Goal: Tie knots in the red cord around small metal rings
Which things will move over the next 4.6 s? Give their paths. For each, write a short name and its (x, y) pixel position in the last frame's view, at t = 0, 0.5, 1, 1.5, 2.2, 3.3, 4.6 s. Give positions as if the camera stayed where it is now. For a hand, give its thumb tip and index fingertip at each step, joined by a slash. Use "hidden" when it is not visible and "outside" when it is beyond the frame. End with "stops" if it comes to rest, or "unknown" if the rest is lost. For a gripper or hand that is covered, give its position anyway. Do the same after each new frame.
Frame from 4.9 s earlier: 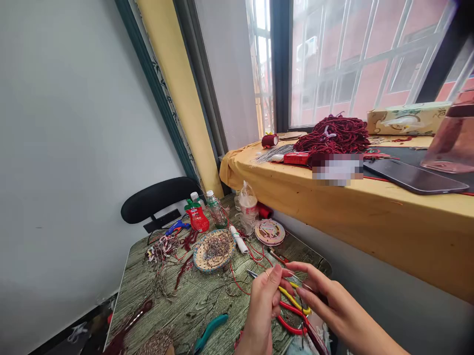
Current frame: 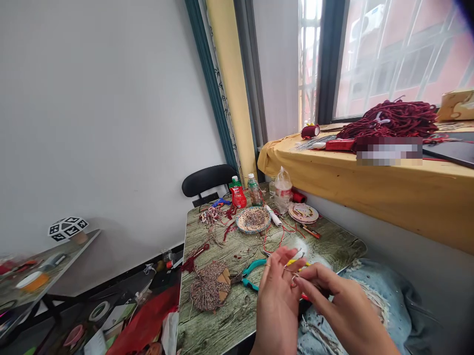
multicolored braided cord: (295, 280) (309, 282) (314, 287) (317, 290) (322, 294) (319, 293) (326, 296)
left hand: (270, 255)/(287, 247) (300, 272)/(297, 276) (310, 281)/(305, 275) (309, 280)/(308, 279) (327, 293)/(314, 289) (317, 284)/(300, 274) (337, 306)/(324, 288)
right hand: (296, 277)/(295, 287) (314, 276)/(308, 282) (318, 282)/(312, 292) (320, 285)/(315, 297) (321, 288)/(320, 299) (326, 299)/(322, 309) (331, 308)/(332, 319)

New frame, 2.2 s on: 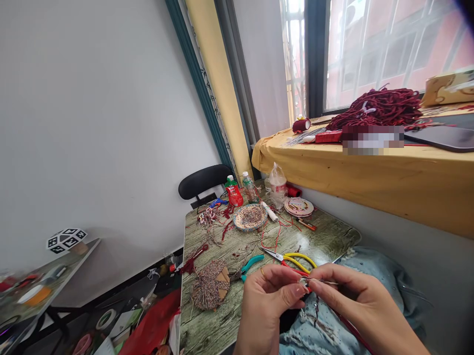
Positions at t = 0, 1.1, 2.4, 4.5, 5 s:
multicolored braided cord: (306, 283) (303, 283) (309, 285) (314, 289) (317, 286)
left hand: (309, 282)/(298, 279) (301, 274)/(286, 266) (317, 293)/(306, 277) (311, 286)/(310, 293) (308, 296)/(320, 280)
right hand: (306, 277)/(306, 288) (310, 288)/(307, 298) (314, 295)/(315, 306) (317, 296)/(308, 284) (320, 293)/(315, 299)

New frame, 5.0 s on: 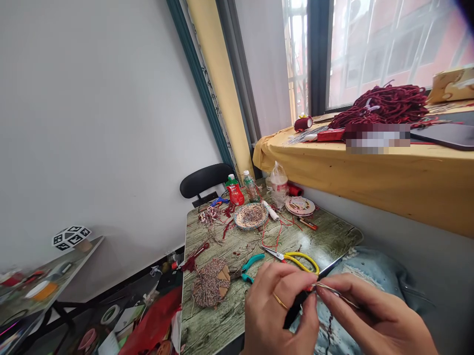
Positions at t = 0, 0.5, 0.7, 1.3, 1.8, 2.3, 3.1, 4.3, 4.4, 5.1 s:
multicolored braided cord: (317, 286) (319, 288) (320, 290) (325, 289) (321, 293) (323, 289) (325, 288) (327, 300) (325, 298) (315, 289)
left hand: (308, 295)/(320, 280) (306, 288)/(321, 281) (308, 290)/(320, 296) (320, 297)/(329, 287) (318, 292)/(324, 294) (303, 288)/(320, 284) (312, 291)/(323, 285) (331, 303)/(334, 296) (329, 300)/(332, 295) (296, 279)/(303, 260)
right hand: (320, 293)/(315, 299) (320, 295)/(315, 305) (320, 295)/(316, 309) (320, 290)/(318, 307) (320, 295)/(320, 313) (324, 289)/(323, 309) (322, 289)/(321, 307) (320, 293)/(322, 309) (320, 294)/(318, 304) (323, 288)/(322, 307)

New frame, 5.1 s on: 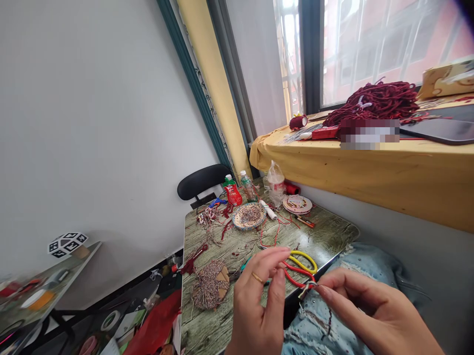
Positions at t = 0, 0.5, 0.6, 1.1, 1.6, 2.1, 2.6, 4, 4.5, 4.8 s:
multicolored braided cord: (310, 287) (316, 290) (316, 288) (315, 285) (311, 290) (314, 289) (314, 283) (302, 284) (306, 295) (306, 297)
left hand: (290, 278)/(296, 259) (317, 293)/(320, 285) (315, 289)/(320, 285) (299, 274)/(310, 284) (301, 273)/(309, 302) (330, 304)/(318, 278) (303, 273)/(313, 281) (300, 274)/(303, 276) (308, 291)/(314, 278) (313, 296)/(318, 285)
right hand: (317, 286)/(317, 305) (317, 288)/(318, 309) (317, 288)/(315, 306) (315, 290)/(308, 287) (317, 285)/(312, 304) (319, 283)/(318, 306) (323, 284)/(321, 302) (318, 294)/(304, 284) (303, 290)/(293, 295) (300, 298)/(313, 305)

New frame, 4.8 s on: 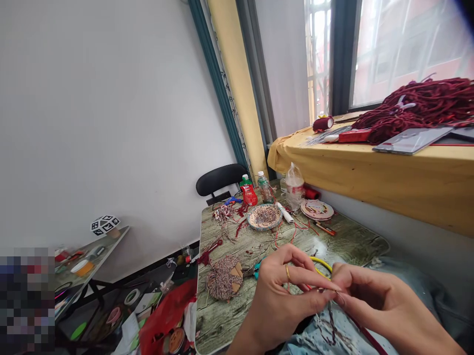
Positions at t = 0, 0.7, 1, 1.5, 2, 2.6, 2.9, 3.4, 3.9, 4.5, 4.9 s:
multicolored braided cord: (331, 298) (321, 290) (323, 283) (313, 286) (308, 271) (310, 274) (308, 288) (322, 299) (319, 297) (327, 287) (322, 304)
left hand: (339, 297)/(346, 287) (320, 282)/(322, 282) (318, 284)/(320, 283) (312, 280)/(314, 279) (304, 269)/(310, 274) (304, 273)/(314, 275) (301, 277)/(312, 281) (322, 293)/(327, 290) (322, 294)/(327, 291) (324, 296)/(324, 293) (319, 295)/(320, 292)
right hand: (324, 299)/(337, 308) (325, 289)/(318, 289) (335, 261)/(320, 261) (320, 290)/(296, 277) (314, 264)/(314, 276) (309, 275)/(312, 286) (312, 287)/(310, 287) (322, 293)/(311, 295) (326, 280)/(323, 279) unknown

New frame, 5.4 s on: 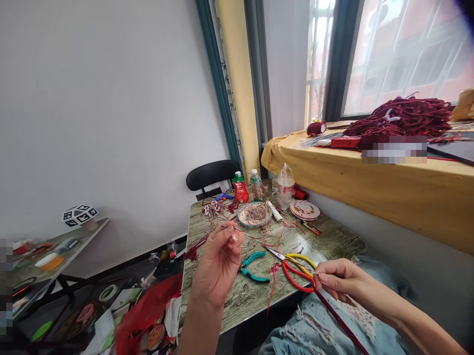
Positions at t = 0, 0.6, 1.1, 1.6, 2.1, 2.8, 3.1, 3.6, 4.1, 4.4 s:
multicolored braided cord: (276, 258) (265, 232) (293, 246) (291, 239) (296, 252) (305, 266) (306, 276) (305, 278) (305, 275) (309, 281)
left hand: (234, 228)/(231, 224) (265, 214)/(264, 212) (289, 238)/(290, 238) (283, 243)/(292, 238) (293, 254)/(295, 249) (298, 257)/(304, 259) (302, 265)/(311, 265) (305, 266)/(315, 265) (302, 267)/(308, 267) (305, 274)/(308, 274)
right hand: (314, 275)/(319, 295) (308, 241)/(298, 241) (296, 241)/(301, 253) (299, 245)/(298, 253) (301, 254)/(302, 258) (310, 254)/(303, 265) (303, 271)/(300, 277) (297, 270)/(301, 282) (298, 273)/(295, 267) (304, 261)/(305, 267)

